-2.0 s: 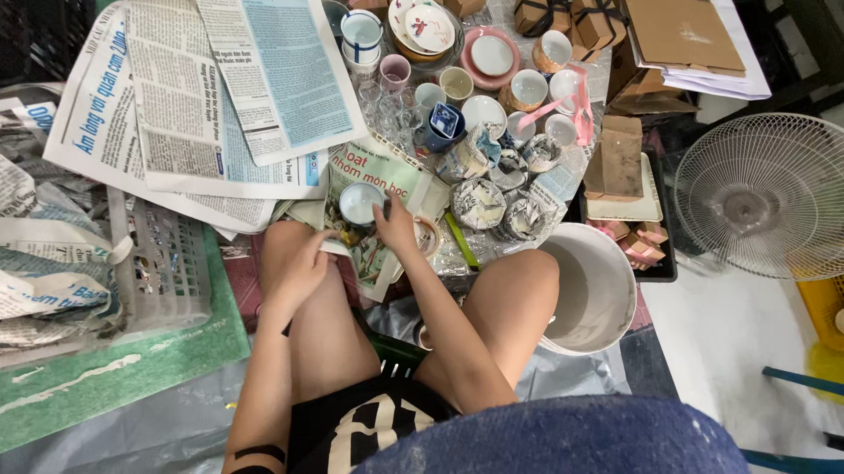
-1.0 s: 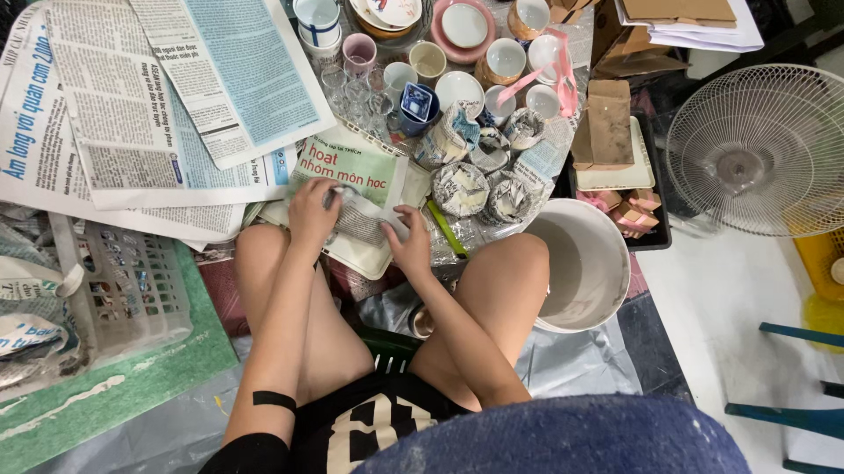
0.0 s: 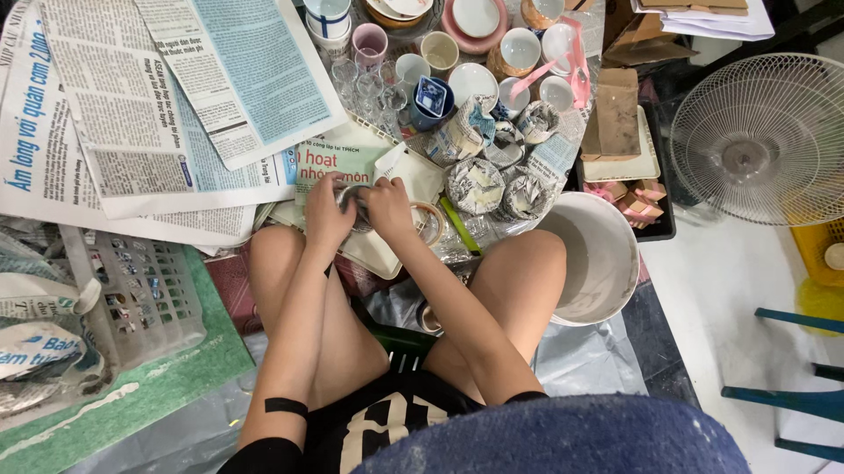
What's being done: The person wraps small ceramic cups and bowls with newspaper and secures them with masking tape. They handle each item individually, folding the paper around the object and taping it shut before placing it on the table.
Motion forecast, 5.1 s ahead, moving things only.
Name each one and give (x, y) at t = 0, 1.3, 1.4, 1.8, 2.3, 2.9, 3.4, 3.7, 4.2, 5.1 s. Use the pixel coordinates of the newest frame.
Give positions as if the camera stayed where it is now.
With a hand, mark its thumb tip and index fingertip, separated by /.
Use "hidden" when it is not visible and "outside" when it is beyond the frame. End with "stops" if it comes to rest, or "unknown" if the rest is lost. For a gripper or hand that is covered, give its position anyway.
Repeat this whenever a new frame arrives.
left hand: (352, 198)/(340, 173) (363, 225)/(357, 208) (364, 225)/(357, 209) (364, 229)/(362, 216) (345, 229)/(346, 222) (360, 238)/(347, 216) (358, 239)/(355, 214) (362, 231)/(355, 226) (363, 233)/(359, 223) (348, 232)/(355, 229)
right hand: (367, 201)/(363, 201) (368, 225)/(371, 218) (368, 225)/(370, 218) (368, 218)/(367, 211) (394, 220)/(383, 194) (362, 216)/(361, 211) (363, 213)/(362, 210) (365, 211)/(362, 204) (369, 228)/(370, 218) (385, 206)/(381, 199)

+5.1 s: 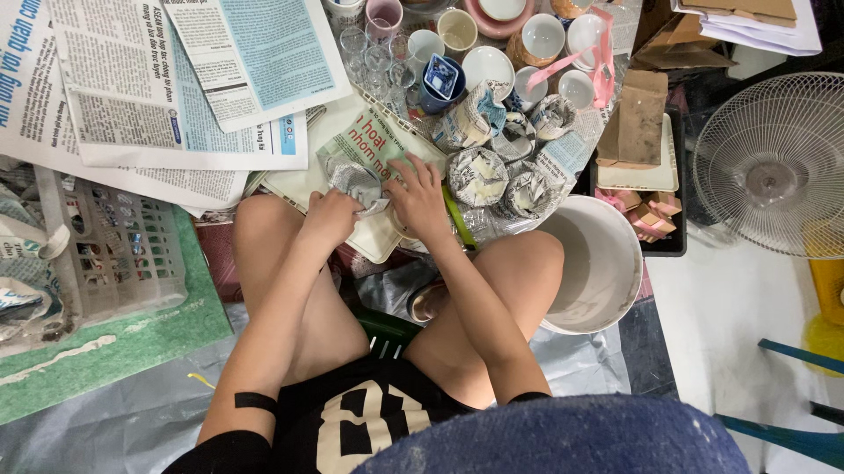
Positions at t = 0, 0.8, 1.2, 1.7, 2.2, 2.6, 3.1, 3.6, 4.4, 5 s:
green newspaper piece with red headline: (364, 165) (371, 175) (370, 175) (371, 172) (371, 173) (371, 171) (365, 173) (358, 176) stops
left hand: (352, 218)/(359, 215) (370, 234)/(361, 216) (362, 217)/(360, 213) (356, 209)/(353, 200) (357, 205)/(353, 199) (359, 224)/(357, 212) (365, 221)/(364, 215) (370, 221)/(369, 215) (367, 217)/(364, 207) (373, 220)/(371, 210)
right hand: (392, 195)/(389, 187) (369, 215)/(371, 206) (372, 215)/(371, 205) (368, 226)/(365, 204) (363, 230)/(365, 207) (367, 224)/(366, 209) (383, 196)/(398, 157) (383, 195)/(391, 184) (378, 192)/(387, 179) (385, 198)/(385, 187)

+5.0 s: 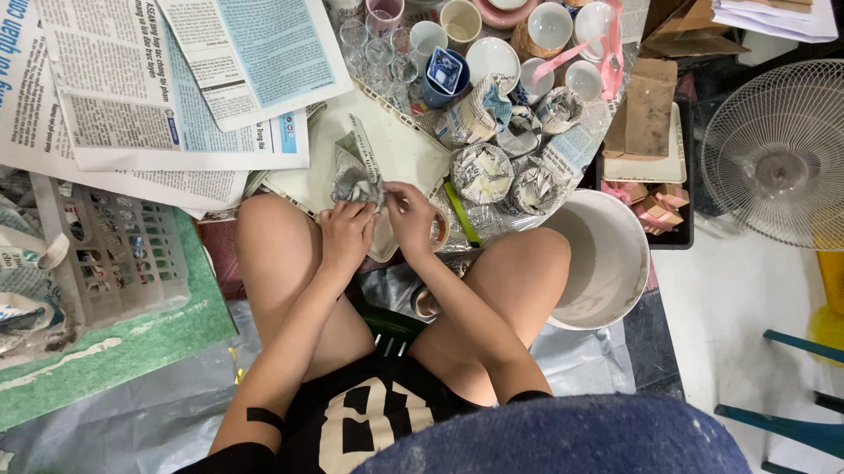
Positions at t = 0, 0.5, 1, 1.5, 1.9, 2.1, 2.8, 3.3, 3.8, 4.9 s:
green newspaper piece with red headline: (357, 174) (353, 168) (347, 182) (359, 195) (364, 200) (369, 198) (364, 208) (357, 209) (359, 205) (363, 204)
left hand: (376, 216)/(374, 206) (375, 213)/(374, 209) (355, 182)/(365, 163) (361, 180)/(360, 172) (359, 181)/(359, 173) (359, 179)/(362, 173) (366, 188)/(365, 177) (347, 201)/(332, 190) (359, 206)/(344, 183) (363, 193)/(355, 181)
right hand: (389, 193)/(388, 182) (380, 217)/(371, 191) (375, 213)/(374, 197) (376, 192)/(387, 178) (377, 187)/(381, 173) (379, 187)/(379, 165) (376, 190)/(371, 173) (376, 192)/(369, 179) (388, 194)/(378, 177) (386, 194)/(365, 175)

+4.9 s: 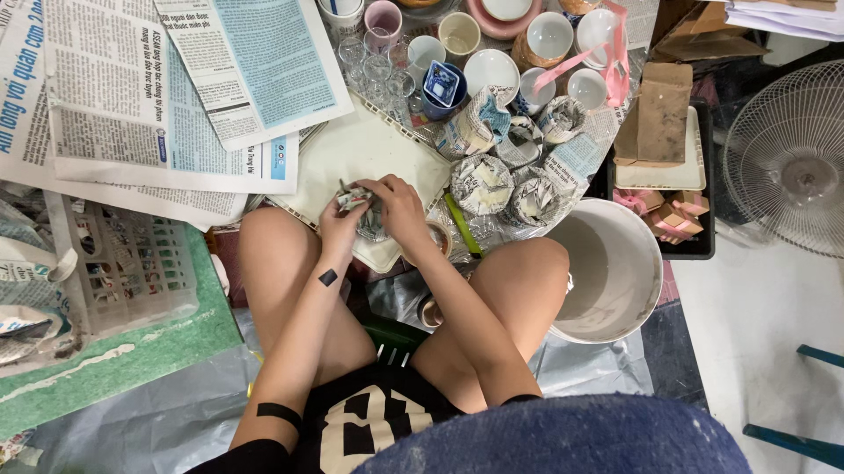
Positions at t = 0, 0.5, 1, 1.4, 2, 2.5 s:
left hand: (364, 201)/(358, 190) (363, 215)/(367, 185) (370, 207)/(369, 192) (366, 198)/(368, 188) (358, 207)/(359, 198) (267, 141)/(236, 122)
right hand: (386, 201)/(364, 183) (388, 195)/(374, 181) (378, 197)/(373, 187) (380, 196)/(379, 188) (383, 202)/(378, 192) (393, 203)/(386, 184)

